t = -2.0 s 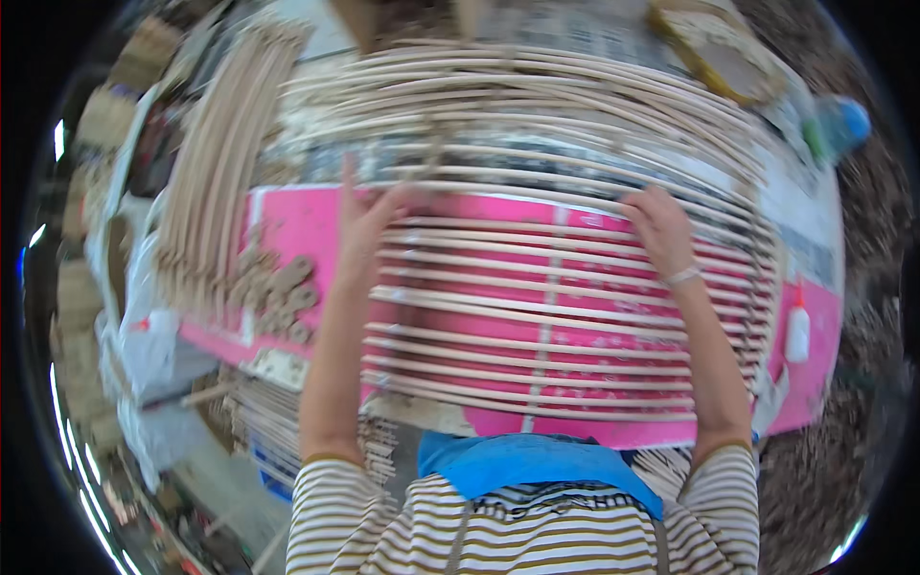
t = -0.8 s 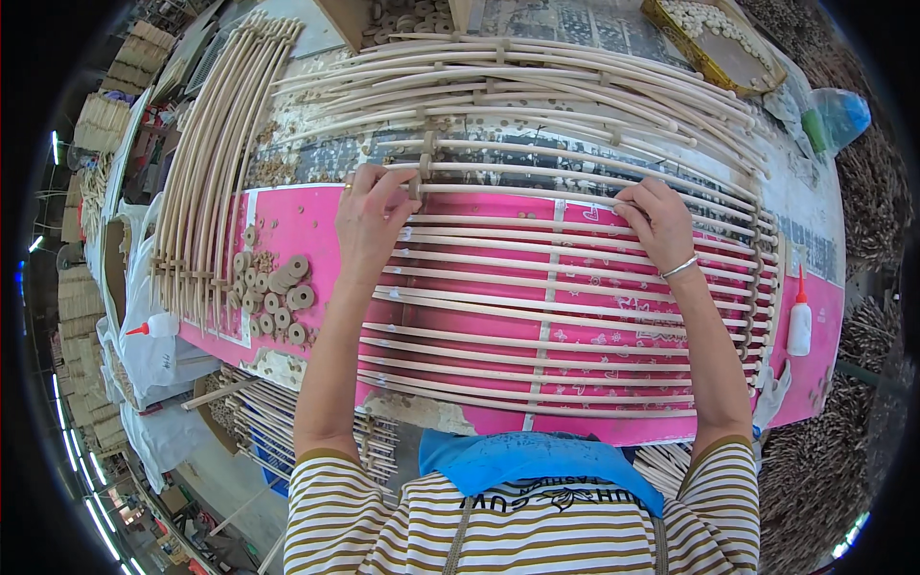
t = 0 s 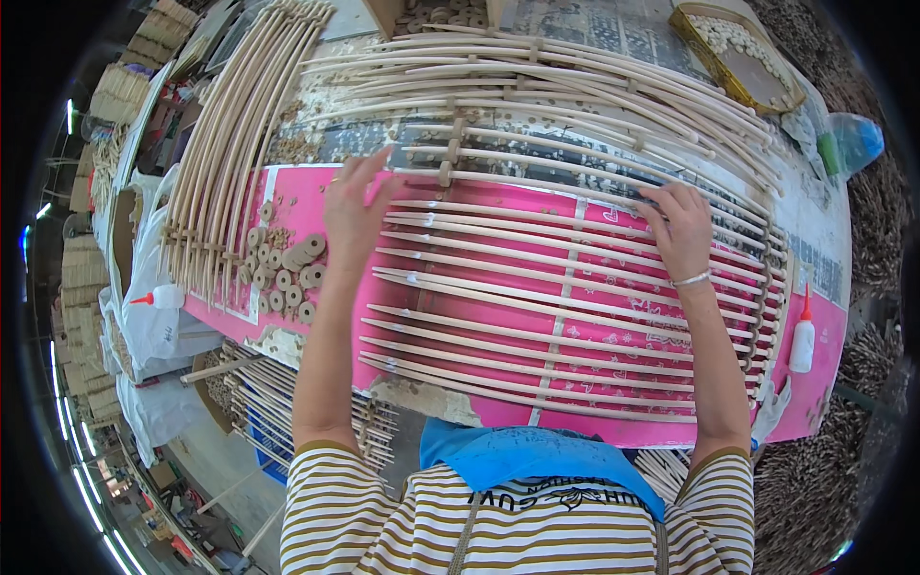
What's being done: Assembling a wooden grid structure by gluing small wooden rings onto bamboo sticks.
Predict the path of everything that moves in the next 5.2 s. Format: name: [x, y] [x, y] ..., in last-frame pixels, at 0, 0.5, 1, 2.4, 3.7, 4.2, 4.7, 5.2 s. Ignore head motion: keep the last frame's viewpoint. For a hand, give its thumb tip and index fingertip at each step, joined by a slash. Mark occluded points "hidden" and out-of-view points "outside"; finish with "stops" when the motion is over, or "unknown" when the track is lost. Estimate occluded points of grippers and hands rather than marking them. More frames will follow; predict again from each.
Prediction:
bamboo stick: [582, 224] [586, 219] [574, 201] [579, 201] [585, 211] stops
small wooden ring: hidden [315, 243] [365, 191] [408, 178] [442, 193] stops
small wooden ring: hidden hidden hidden hidden hidden hidden [324, 222] [371, 195]
left hand: [396, 180]/[389, 149] [326, 254]/[317, 226] [363, 196]/[364, 179] [397, 183]/[362, 163] [434, 207]/[440, 179] [319, 240]/[307, 213] [325, 236]/[315, 220] [356, 195]/[371, 190]
right hand: [644, 205]/[648, 201] [645, 230]/[645, 224] [652, 227]/[654, 222] [633, 220]/[638, 213] [636, 225]/[644, 222] [635, 242]/[635, 232] stops

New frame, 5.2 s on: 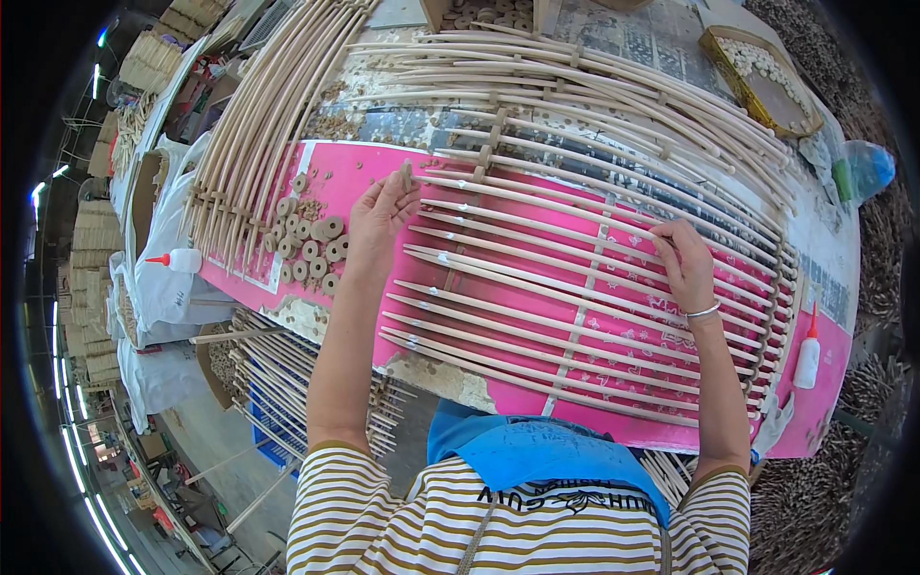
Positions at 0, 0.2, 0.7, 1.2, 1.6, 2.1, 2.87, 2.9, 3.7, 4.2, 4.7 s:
bamboo stick: [598, 218] [599, 218] [594, 211] [609, 214] [606, 218] [606, 222] [590, 249] [584, 251] [536, 310] [542, 332] [570, 314]
small wooden ring: [407, 175] [406, 174] [446, 174] [462, 175] [436, 176] [470, 192] [445, 202] [435, 209] [385, 288] [389, 297] [386, 235]
left hand: [393, 174]/[407, 172] [392, 172]/[408, 171] [435, 170]/[444, 170] [456, 170]/[468, 169] [424, 169]/[435, 170] [459, 209]/[469, 175] [535, 369]/[534, 359] [538, 389]/[536, 383] [532, 419]/[538, 402] [426, 379]/[415, 354] [337, 466]/[327, 428]
right hand: [658, 240]/[658, 235] [659, 238]/[658, 232] [655, 239]/[659, 228] [658, 239]/[663, 230] [636, 232]/[643, 224] [649, 242]/[652, 234] [653, 247]/[651, 243] [645, 251]/[643, 247] [594, 310]/[595, 301] [594, 333]/[598, 323] [624, 327]/[626, 317]

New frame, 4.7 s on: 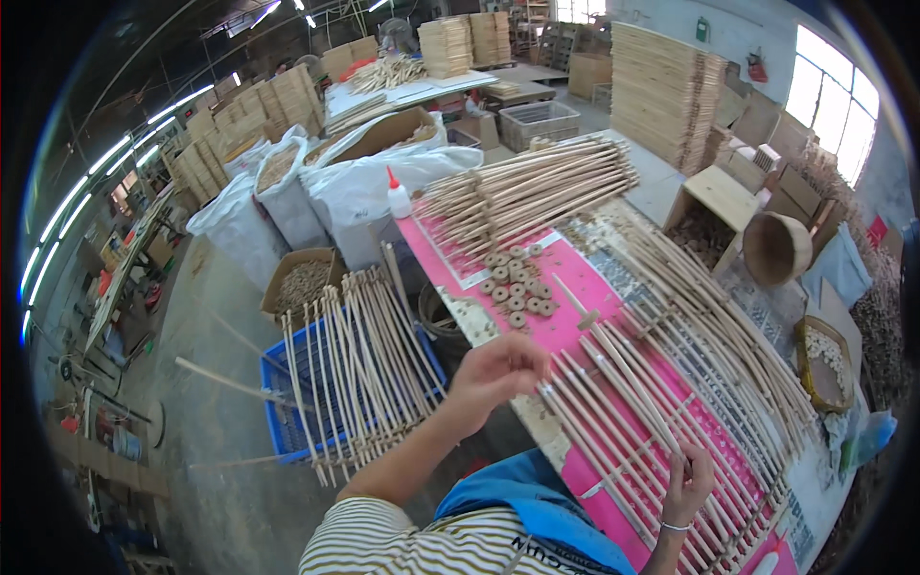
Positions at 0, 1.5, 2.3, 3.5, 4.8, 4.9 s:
bamboo stick: [658, 424] [610, 390] [614, 396] [683, 427] [698, 406] [696, 399]
small wooden ring: [588, 319] [504, 307] [514, 314] [620, 342] [655, 345] hidden
left hand: [535, 383]/[543, 361] [578, 470]/[606, 459] [528, 387]/[543, 372] [605, 337]/[616, 338] [672, 390]/[691, 382] [669, 388]/[686, 380]
right hand: [676, 455]/[681, 448] [638, 417]/[642, 410] [640, 426]/[644, 416] [697, 463]/[703, 457] [712, 422]/[718, 416] [716, 425]/[723, 419]

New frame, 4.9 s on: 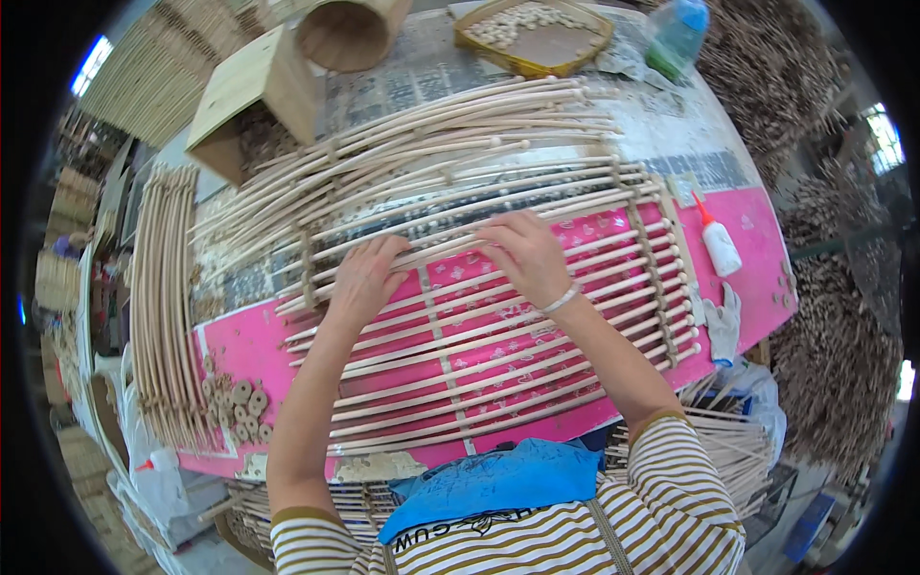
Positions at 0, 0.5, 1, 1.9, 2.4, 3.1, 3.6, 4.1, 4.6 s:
bamboo stick: [428, 241] [434, 241] [229, 363] [336, 555] hidden hidden hidden hidden hidden
bamboo stick: [431, 250] [441, 247] [241, 351] [337, 548] hidden hidden hidden hidden hidden
bamboo stick: [434, 254] [444, 253] [253, 351] [339, 542] hidden hidden hidden hidden hidden
pair of bamboo sticks with rings: [424, 216] [424, 216] [424, 216] [424, 216] [424, 216] [424, 216] [460, 204] [291, 284] outside
left hand: [404, 277]/[405, 251] [430, 267]/[427, 250] [244, 394]/[234, 384] [354, 549]/[355, 553] [366, 542]/[344, 549] [371, 304]/[365, 266] [415, 234]/[444, 212] [290, 347]/[280, 311] outside
right hand: [485, 249]/[482, 235] [568, 268]/[561, 261] [534, 277]/[524, 271] [378, 401]/[372, 400] [396, 426]/[389, 419] [498, 348]/[489, 337] [487, 379]/[478, 370] [497, 373]/[488, 367] [396, 415]/[389, 416]

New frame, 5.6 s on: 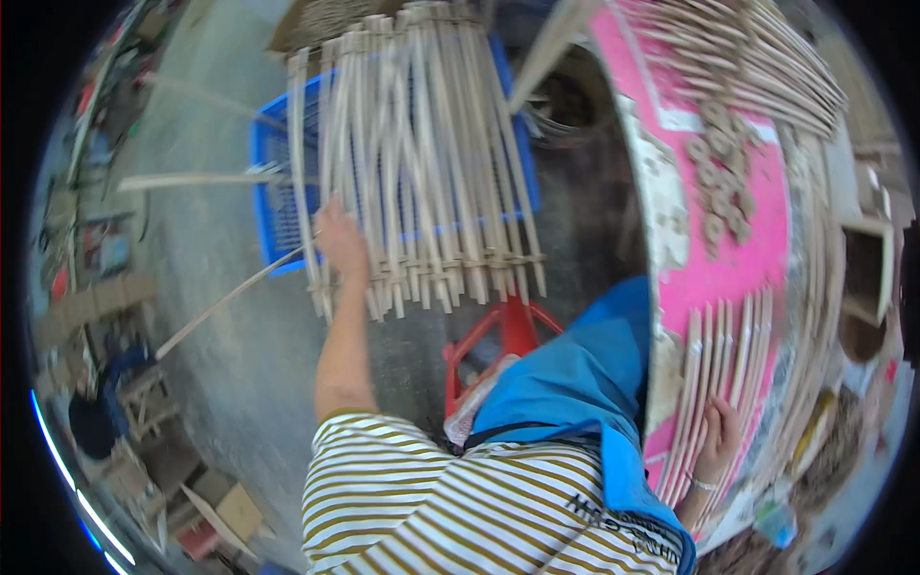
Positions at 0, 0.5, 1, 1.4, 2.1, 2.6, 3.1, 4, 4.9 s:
bamboo stick: [735, 393] [735, 393] [735, 387] [753, 385] [767, 393] [757, 406] [755, 404] [763, 395] [763, 395]
bamboo stick: [726, 395] [726, 395] [726, 395] [726, 395] [726, 395] [726, 395] [726, 395] [728, 396] [744, 398]
small wooden ring: hidden hidden [739, 227] [787, 267] [792, 307] [797, 330] [776, 310] stops
left hand: [344, 219]/[331, 196] [592, 204]/[612, 177] [696, 214]/[719, 202] [771, 240]/[765, 235] [782, 287]/[769, 282] [765, 238]/[756, 214] [749, 281]/[769, 281] [720, 184]/[737, 171] [754, 258]/[754, 252]
right hand: [714, 410]/[713, 399] [736, 429]/[742, 423] [724, 413]/[727, 412] [737, 421]/[740, 419] [741, 421]/[746, 418] [742, 404]/[745, 403] [737, 404]/[738, 403] [719, 431]/[725, 428] [725, 426]/[728, 424]

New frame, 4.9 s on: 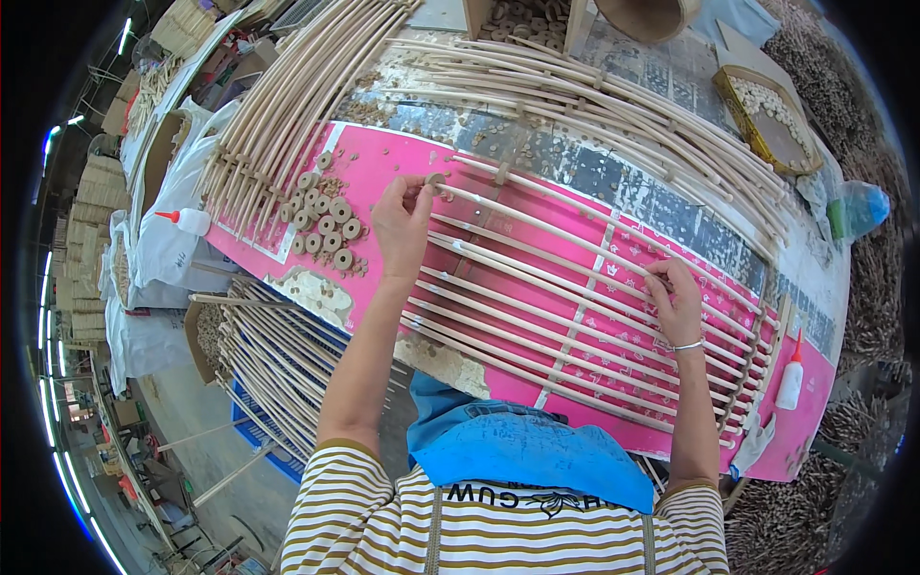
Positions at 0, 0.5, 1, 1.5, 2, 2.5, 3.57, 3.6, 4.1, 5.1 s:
small wooden ring: [434, 184] [471, 186] [492, 192] stops
small wooden ring: hidden hidden hidden hidden hidden hidden [400, 198] [400, 198] [430, 198] [447, 200]
left hand: [429, 186]/[429, 180] [470, 197]/[466, 188] [487, 201]/[481, 196] [404, 452]/[413, 437] outside outside [398, 206]/[398, 194] [401, 207]/[401, 196] [424, 197]/[435, 197] [432, 203]/[440, 206]
right hand: [651, 277]/[653, 272] [647, 271]/[651, 266] [644, 269]/[650, 263] [708, 458]/[682, 468] outside outside [644, 291]/[646, 284] [642, 290]/[644, 282] [647, 292]/[650, 286] [631, 279]/[637, 275]

